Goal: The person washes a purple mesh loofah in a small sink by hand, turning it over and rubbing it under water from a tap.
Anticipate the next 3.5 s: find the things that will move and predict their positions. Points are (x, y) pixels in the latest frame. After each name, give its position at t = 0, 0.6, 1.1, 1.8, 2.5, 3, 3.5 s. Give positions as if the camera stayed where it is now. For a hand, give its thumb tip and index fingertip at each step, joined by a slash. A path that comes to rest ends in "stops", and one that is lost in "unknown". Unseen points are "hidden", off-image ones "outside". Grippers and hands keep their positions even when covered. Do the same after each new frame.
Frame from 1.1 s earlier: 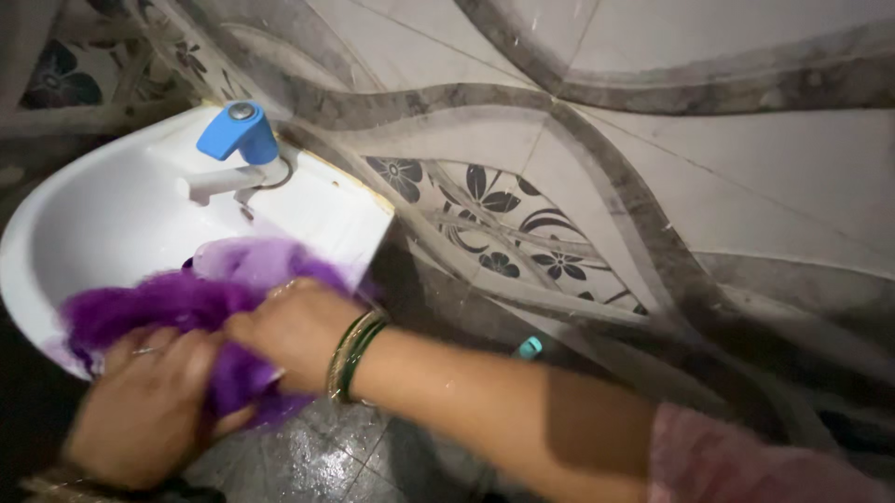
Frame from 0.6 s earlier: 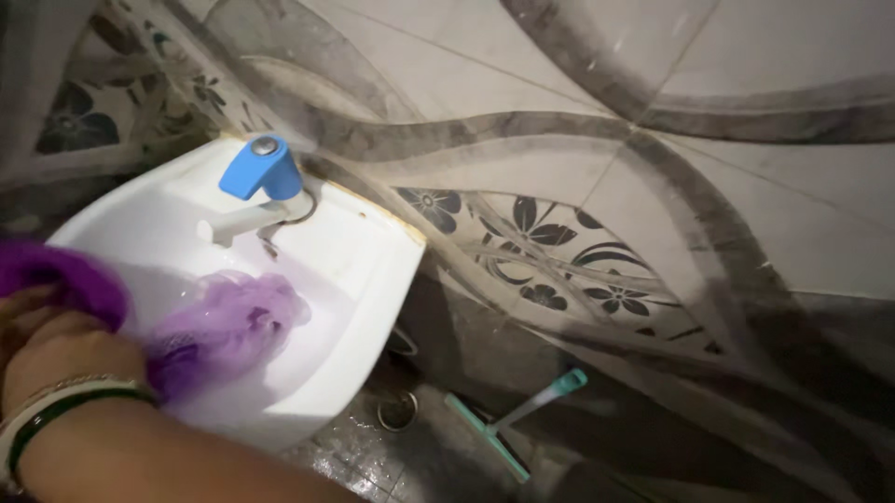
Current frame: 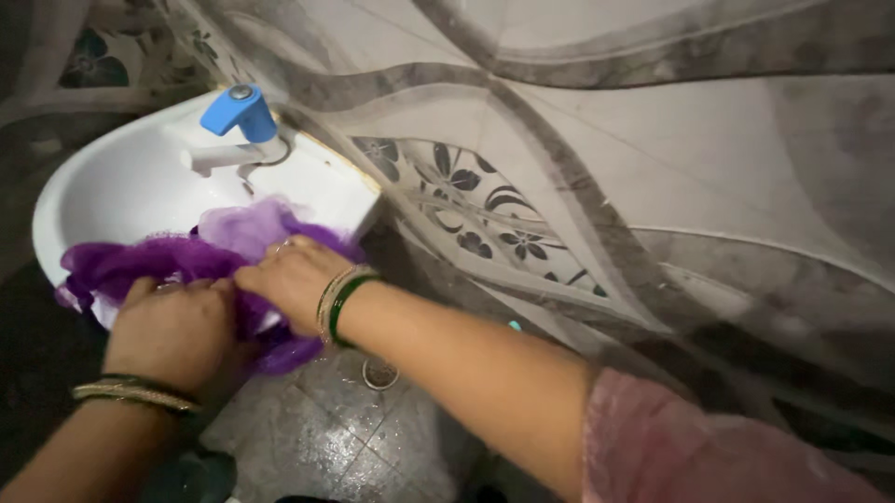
purple mesh loofah: (217, 265) (249, 276) (206, 292) (227, 283) (243, 243) (192, 239) (232, 261)
left hand: (263, 348)/(225, 315) (243, 351)/(236, 301) (198, 320)/(188, 269) (200, 385)/(210, 301) (257, 272)/(266, 258) (211, 283)/(197, 254) (231, 266)/(236, 276)
right hand: (293, 306)/(253, 285) (352, 295)/(300, 254) (239, 341)/(228, 249) (196, 337)/(217, 273) (258, 225)/(247, 174) (215, 319)/(241, 301) (259, 297)/(253, 256)

